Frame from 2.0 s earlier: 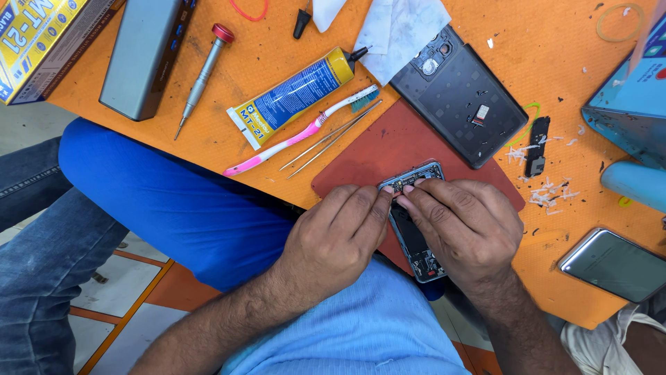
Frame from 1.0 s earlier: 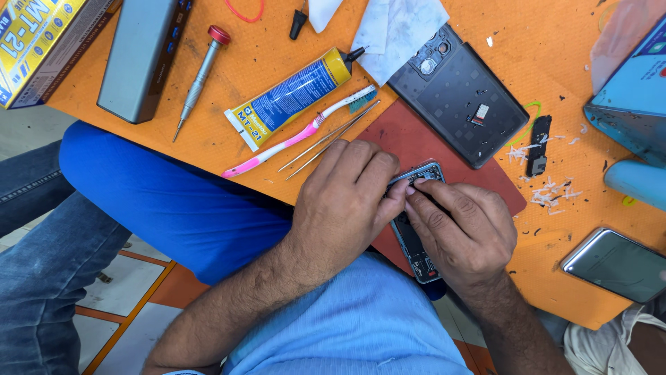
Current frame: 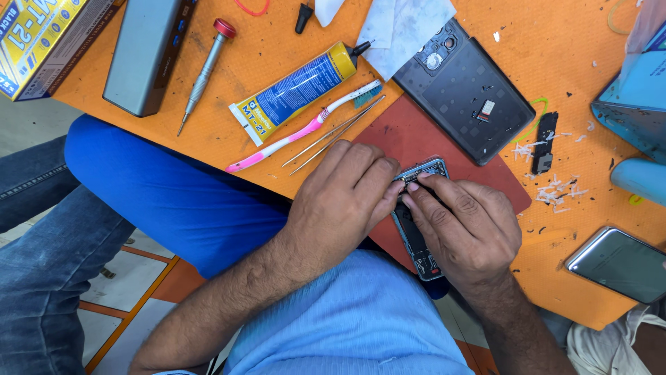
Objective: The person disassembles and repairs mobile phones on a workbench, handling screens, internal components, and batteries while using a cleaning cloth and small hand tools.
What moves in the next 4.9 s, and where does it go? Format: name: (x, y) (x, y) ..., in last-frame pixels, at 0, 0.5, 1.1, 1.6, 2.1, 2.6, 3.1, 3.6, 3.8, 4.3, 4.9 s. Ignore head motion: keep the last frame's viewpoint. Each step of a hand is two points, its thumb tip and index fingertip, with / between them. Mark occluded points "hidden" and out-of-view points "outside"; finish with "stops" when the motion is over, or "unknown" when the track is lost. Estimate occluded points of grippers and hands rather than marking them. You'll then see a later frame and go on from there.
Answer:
smartphone with back cover removed: (419, 221) (427, 221) (426, 220) (424, 216) (428, 217) (428, 221) (414, 252) (412, 327) (415, 334) stops
left hand: (398, 193)/(390, 171) (396, 197)/(392, 177) (394, 200)/(394, 176) (393, 195)/(391, 178) (395, 193)/(390, 172) (394, 197)/(390, 172) (389, 215)/(387, 187) (405, 315)/(412, 284) (414, 328)/(420, 299) (415, 334)/(424, 306) (416, 336)/(426, 307)
right hand: (408, 199)/(414, 185) (446, 192)/(451, 181) (421, 187)/(433, 173) (438, 179)/(450, 163) (408, 241)/(478, 180) (409, 240)/(455, 203) (411, 256)/(425, 199) (459, 299)/(441, 266) (454, 308)/(445, 278) (456, 302)/(445, 280) (451, 306)/(445, 281)

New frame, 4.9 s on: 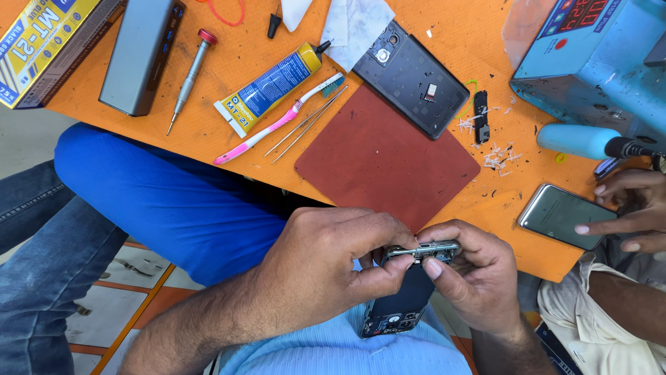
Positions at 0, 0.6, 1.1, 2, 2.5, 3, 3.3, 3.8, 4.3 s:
left hand: (403, 272)/(407, 244) (404, 276)/(409, 246) (405, 277)/(410, 247) (409, 279)/(413, 251) (410, 283)/(415, 253) (411, 279)/(413, 243) (414, 283)/(417, 240) (416, 282)/(420, 241) (406, 265)/(409, 220)
right hand: (430, 264)/(422, 245) (431, 265)/(422, 248) (432, 262)/(424, 249) (437, 267)/(428, 252) (436, 268)/(430, 255) (427, 275)/(424, 253) (431, 270)/(426, 256) (428, 268)/(432, 257) (438, 269)/(408, 233)

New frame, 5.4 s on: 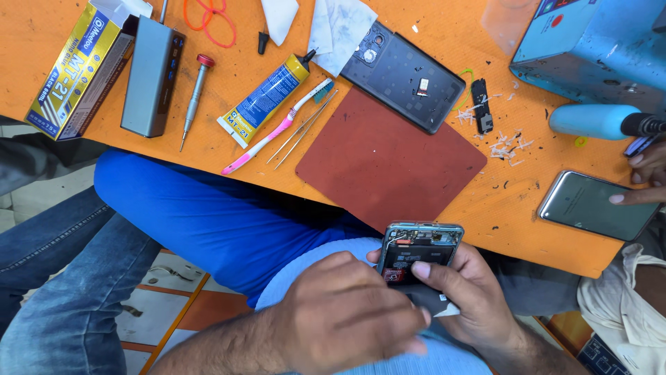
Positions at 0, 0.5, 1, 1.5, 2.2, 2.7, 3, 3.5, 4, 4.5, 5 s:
smartphone with back cover removed: (414, 269) (418, 282) (417, 285) (417, 288) (415, 289) (411, 279) (407, 280) (405, 280) (367, 188) (382, 200) (393, 202)
left hand: (413, 346)/(413, 322) (375, 293)/(403, 262) (379, 277)/(400, 251) (375, 275)/(402, 259) (380, 278)/(403, 259) (362, 285)/(390, 272) (375, 306)/(405, 285) (391, 288)/(423, 265) (381, 215)/(385, 200) (390, 233)/(404, 224) (394, 230)/(410, 217)
right hand: (422, 263)/(395, 244) (420, 274)/(392, 251) (420, 281)/(399, 258) (419, 287)/(399, 261) (424, 282)/(406, 258) (433, 261)/(402, 236) (472, 229)/(391, 228) (479, 221)/(393, 224) (466, 214)/(471, 212) (433, 217)/(446, 194) (437, 210)/(447, 185)

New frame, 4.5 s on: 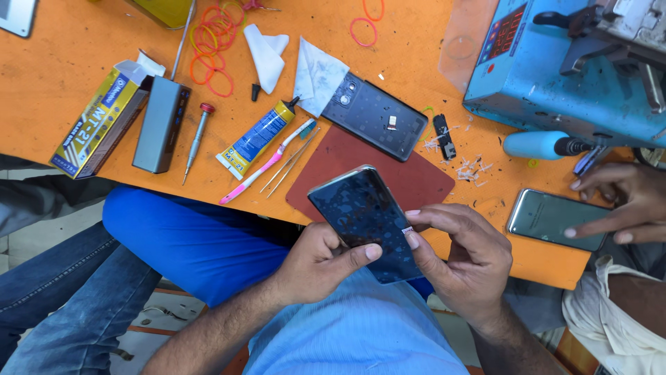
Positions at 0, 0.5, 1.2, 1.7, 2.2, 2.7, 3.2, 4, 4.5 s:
smartphone with back cover removed: (366, 224) (377, 227) (388, 186) (368, 204) (395, 223) (418, 232) stops
left hand: (375, 254)/(388, 245) (379, 251)/(394, 240) (372, 232)/(378, 231) (370, 237)/(375, 233) (402, 247)/(410, 248) (420, 256)/(429, 252) stops
right hand: (409, 237)/(417, 215) (414, 232)/(420, 209) (427, 180)/(425, 171) unknown

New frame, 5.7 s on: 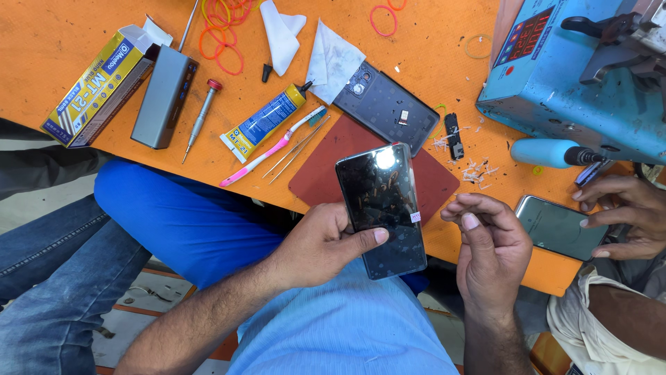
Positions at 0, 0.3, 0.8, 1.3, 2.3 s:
smartphone with back cover removed: (381, 211) (381, 212) (388, 223) (398, 248) (441, 251)
left hand: (383, 238)/(388, 237) (383, 237)/(391, 234) (369, 225)/(381, 204) (395, 250)/(416, 230) (495, 149)/(518, 141)

